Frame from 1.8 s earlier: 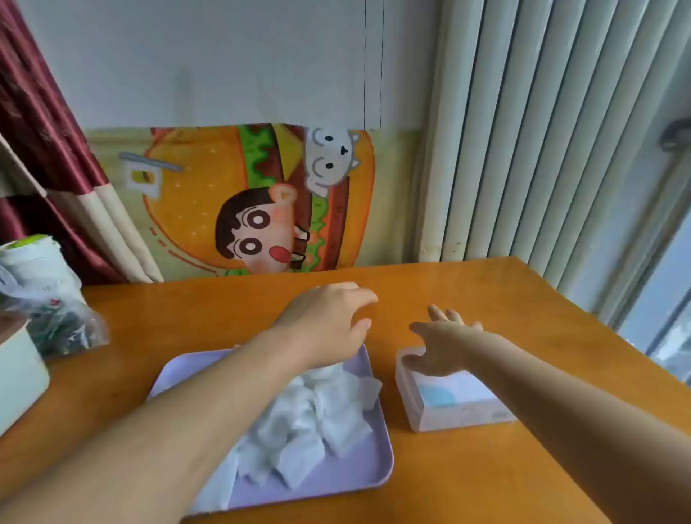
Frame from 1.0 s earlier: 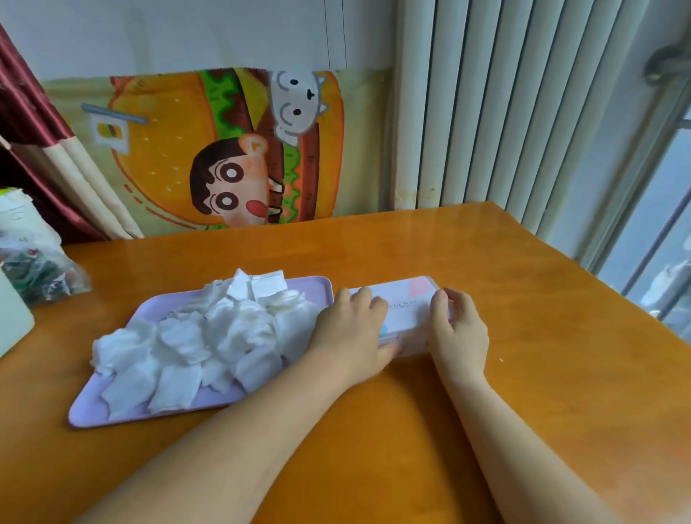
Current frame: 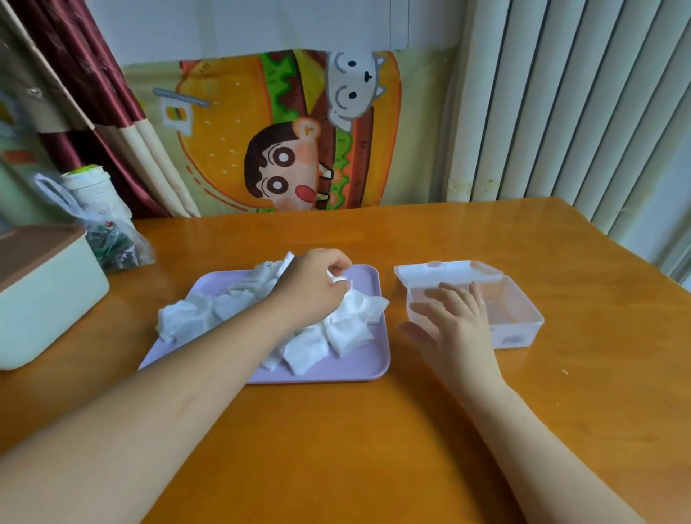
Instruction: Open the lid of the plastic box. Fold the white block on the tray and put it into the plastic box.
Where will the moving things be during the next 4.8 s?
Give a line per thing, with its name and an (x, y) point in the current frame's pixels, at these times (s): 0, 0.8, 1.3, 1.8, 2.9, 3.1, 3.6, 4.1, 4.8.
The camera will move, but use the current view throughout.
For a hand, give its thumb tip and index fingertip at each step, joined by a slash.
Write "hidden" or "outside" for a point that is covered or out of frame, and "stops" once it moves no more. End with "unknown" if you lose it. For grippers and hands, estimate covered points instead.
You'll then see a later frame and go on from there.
stack of white cotton pads: (348, 333) (339, 325) (345, 329) (336, 330) (342, 338) (341, 337) (344, 339) (345, 334) (341, 345)
left hand: (344, 280)/(348, 266) (316, 341)/(316, 314) (332, 326)/(325, 308) (319, 322)/(319, 314) (326, 333)/(322, 328) (327, 333)/(322, 327) (314, 323)/(322, 311) (319, 329)/(321, 312) (323, 326)/(334, 320)
right hand: (407, 325)/(418, 310) (351, 324)/(351, 319) (343, 331)/(349, 317) (352, 328)/(347, 326) (353, 329)/(341, 334) (355, 329)/(340, 334) (353, 333)/(346, 330) (357, 327)/(358, 319) (335, 376)/(340, 309)

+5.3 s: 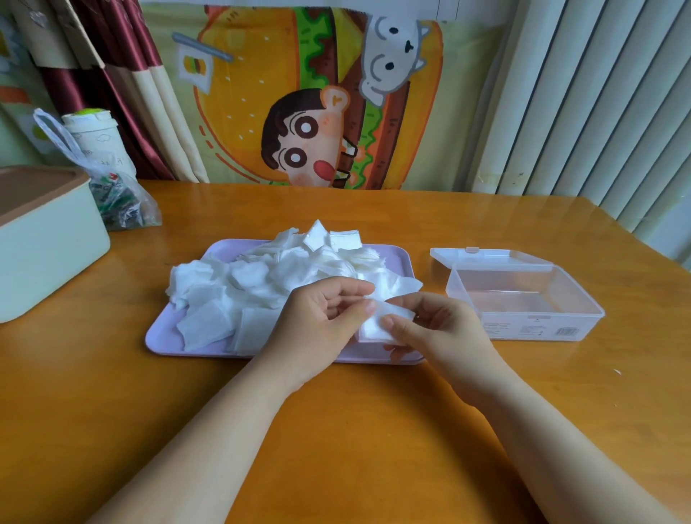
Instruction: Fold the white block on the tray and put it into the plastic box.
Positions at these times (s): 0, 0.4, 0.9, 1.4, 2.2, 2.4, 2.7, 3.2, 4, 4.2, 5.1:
stack of white cotton pads: (383, 322) (397, 305) (404, 306) (398, 306) (414, 294) (386, 307) (383, 310) (384, 312) (389, 303) stops
white cotton pad: hidden (335, 310) (344, 311) (348, 308) (361, 287) (380, 307) (379, 310) (380, 311) hidden hidden hidden
left hand: (369, 301)/(373, 285) (334, 317)/(328, 290) (349, 307)/(351, 303) (347, 309)/(344, 285) (349, 287)/(348, 273) (369, 305)/(363, 288) (369, 305)/(364, 292) (371, 308)/(366, 297) (372, 322)/(371, 285) (369, 318)/(368, 283) (374, 320)/(379, 285)
right hand: (385, 320)/(385, 313) (398, 309)/(400, 294) (405, 312)/(406, 298) (403, 308)/(408, 287) (429, 292)/(431, 280) (398, 305)/(394, 293) (400, 305)/(391, 293) (402, 302)/(391, 291) (409, 293)/(401, 286) (414, 291)/(406, 285) (404, 294)/(411, 300)

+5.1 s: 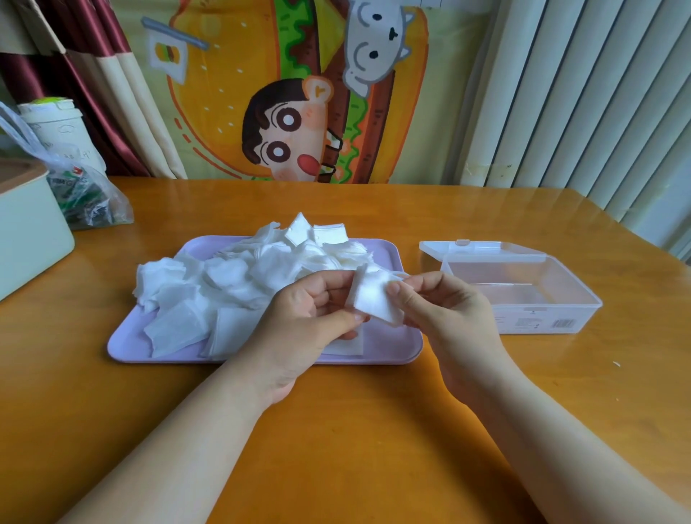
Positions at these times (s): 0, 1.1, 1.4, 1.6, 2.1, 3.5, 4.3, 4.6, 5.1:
stack of white cotton pads: (378, 294) (385, 304) (387, 302) (389, 302) (370, 312) (393, 299) (374, 308) (369, 314) (367, 311)
white cotton pad: (347, 346) (345, 345) (345, 297) (348, 308) (358, 316) hidden hidden hidden hidden
white cotton pad: hidden hidden hidden hidden hidden (343, 316) (362, 309) (364, 317) hidden
left hand: (361, 318)/(366, 279) (343, 332)/(341, 337) (336, 285)/(336, 292) (352, 302)/(351, 300) (362, 313)/(361, 272) (343, 327)/(340, 300) (364, 309)/(357, 284) (360, 313)/(355, 291) (361, 311)/(351, 294)
right hand: (393, 288)/(401, 294) (391, 303)/(395, 311) (392, 301)/(395, 308) (390, 302)/(391, 308) (377, 314)/(379, 313) (401, 294)/(404, 294) (381, 305)/(381, 298) (377, 308)/(365, 308) (365, 315)/(362, 308)

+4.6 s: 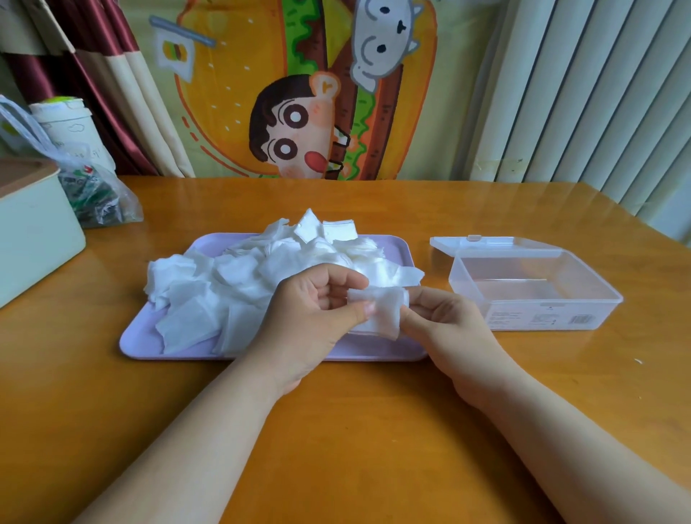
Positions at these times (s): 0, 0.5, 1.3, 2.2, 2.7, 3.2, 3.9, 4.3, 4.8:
stack of white cotton pads: (381, 310) (380, 307) (376, 310) (384, 299) (391, 294) (378, 307) (374, 306) (378, 292) (379, 294)
white cotton pad: hidden hidden hidden (338, 322) (334, 295) (377, 321) hidden hidden hidden
left hand: (372, 308)/(367, 286) (374, 307)/(363, 289) (304, 298)/(309, 285) (345, 317)/(341, 301) (325, 289)/(332, 257) (360, 318)/(360, 299) (357, 307)/(344, 293) (370, 311)/(367, 287) (382, 314)/(377, 290)
right hand: (390, 303)/(377, 303) (378, 310)/(374, 304) (387, 314)/(369, 285) (389, 304)/(389, 278) (394, 297)/(399, 268) (381, 315)/(377, 294) (378, 315)/(374, 291) (390, 309)/(381, 269) (405, 281)/(382, 267)

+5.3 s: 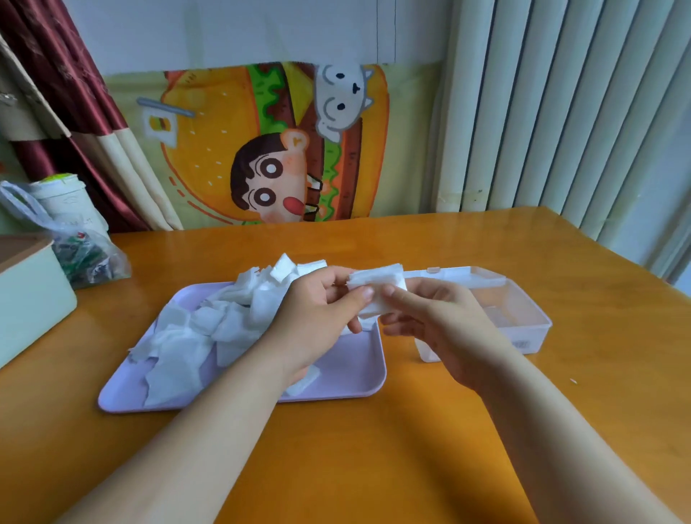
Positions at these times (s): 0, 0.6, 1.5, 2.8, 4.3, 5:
stack of white cotton pads: (377, 288) (439, 300) hidden (419, 300) stops
small stack of white cotton pads: hidden hidden (352, 316) (346, 312) (346, 333) (329, 347)
white cotton pad: hidden (291, 368) (309, 364) (296, 335) (298, 344) (327, 349)
left hand: (368, 289)/(368, 278) (425, 311)/(420, 296) (313, 346)/(314, 343) (288, 333)/(288, 313) (310, 344)/(309, 336) (316, 340)/(322, 331)
right hand: (387, 292)/(380, 300) (438, 301)/(454, 311) (388, 310)/(375, 298) (376, 309)/(376, 309) (347, 324)/(326, 328) (343, 330)/(322, 331)

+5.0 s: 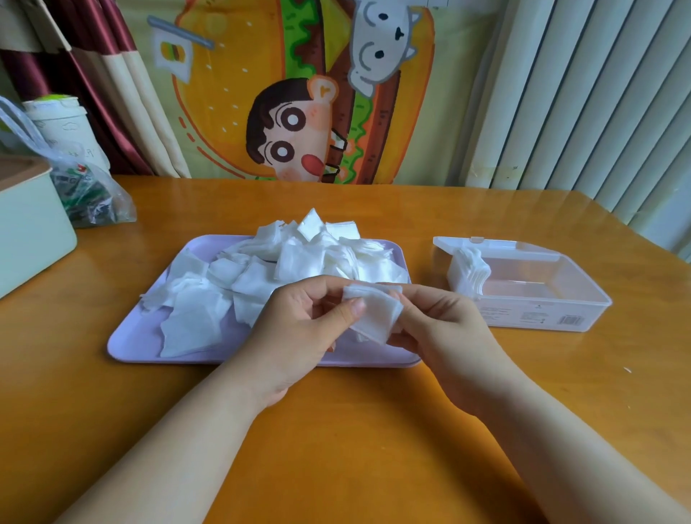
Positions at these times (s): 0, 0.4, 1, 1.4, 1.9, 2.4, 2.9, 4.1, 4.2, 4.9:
small stack of white cotton pads: (374, 311) (369, 305) (408, 295) (396, 308) (395, 304) (382, 315) (375, 317) (375, 308) stops
white cotton pad: hidden hidden (385, 326) (351, 335) (343, 325) (377, 326) (372, 322) hidden hidden hidden
white cotton pad: hidden hidden hidden hidden hidden hidden hidden (321, 285) (326, 285) (333, 274)
left hand: (357, 303)/(363, 294) (352, 301)/(348, 292) (380, 329)/(381, 324) (361, 336)/(364, 305) (346, 314)/(348, 293) (378, 318)/(372, 306) (374, 314)/(364, 308) (323, 302)/(323, 280) (331, 295)/(330, 288) (341, 289)/(313, 233)
right hand: (390, 295)/(365, 293) (393, 297)/(362, 292) (416, 290)/(411, 278) (400, 309)/(394, 299) (400, 306)/(390, 308) (384, 315)/(380, 306) (388, 304)/(366, 302) (392, 302)/(390, 288) stops

